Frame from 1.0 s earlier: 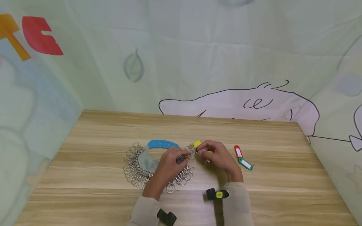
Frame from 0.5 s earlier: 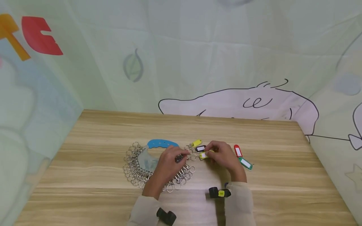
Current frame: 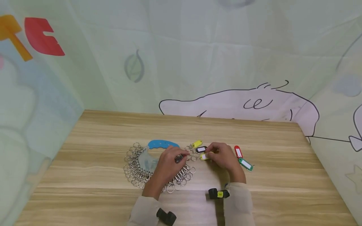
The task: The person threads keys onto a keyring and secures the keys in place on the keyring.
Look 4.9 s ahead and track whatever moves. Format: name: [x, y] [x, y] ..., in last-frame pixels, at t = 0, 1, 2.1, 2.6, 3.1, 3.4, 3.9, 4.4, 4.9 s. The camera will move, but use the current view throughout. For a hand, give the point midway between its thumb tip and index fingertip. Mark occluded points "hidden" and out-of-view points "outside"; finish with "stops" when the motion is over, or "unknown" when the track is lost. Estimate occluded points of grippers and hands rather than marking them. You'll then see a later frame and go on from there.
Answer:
left hand: [182, 155] [180, 154] [179, 144] [184, 146] [186, 167] [188, 171] [185, 170] [184, 160] [181, 155]
right hand: [199, 154] [201, 155] [236, 137] [249, 142] [249, 142] [247, 142] stops

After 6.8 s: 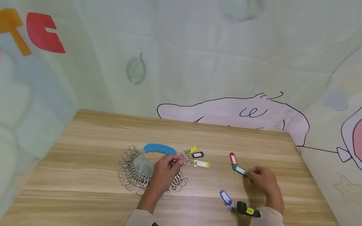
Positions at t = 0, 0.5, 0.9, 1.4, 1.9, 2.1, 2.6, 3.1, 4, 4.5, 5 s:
key with green tag: [240, 170] [241, 170] [246, 168] [255, 158] [234, 155] [220, 157] [213, 165] [214, 166] [214, 167] [205, 167] [198, 167]
right hand: [240, 173] [243, 170] [246, 162] [251, 150] [228, 143] [213, 146] [201, 155] [201, 157] [200, 158] [191, 159] [184, 161]

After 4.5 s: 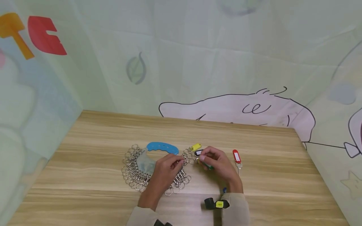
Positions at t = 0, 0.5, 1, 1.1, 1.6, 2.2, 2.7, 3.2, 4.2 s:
key with green tag: [207, 164] [200, 165] [198, 166] stops
right hand: [193, 157] [187, 159] stops

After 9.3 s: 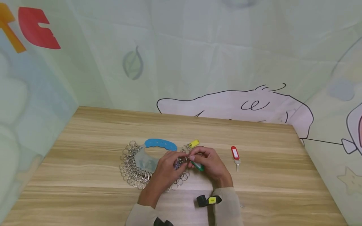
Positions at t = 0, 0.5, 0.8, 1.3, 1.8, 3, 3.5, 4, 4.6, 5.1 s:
key with green tag: [197, 165] [197, 166] [197, 166] [197, 166] [196, 167] [197, 166] [197, 166] [204, 160] [203, 167] [203, 165]
right hand: [183, 156] [183, 157] [183, 157] [183, 158] [183, 158] [183, 157] [183, 157] [190, 157] [199, 163] [201, 163]

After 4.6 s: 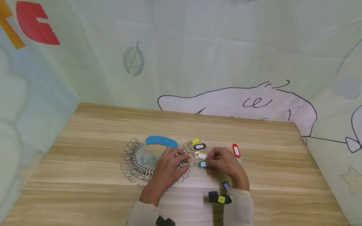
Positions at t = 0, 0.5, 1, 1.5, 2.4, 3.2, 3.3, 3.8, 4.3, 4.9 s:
right hand: [200, 161] [202, 161] [214, 150] [226, 138] [231, 136] [231, 136] [232, 137] [233, 136] stops

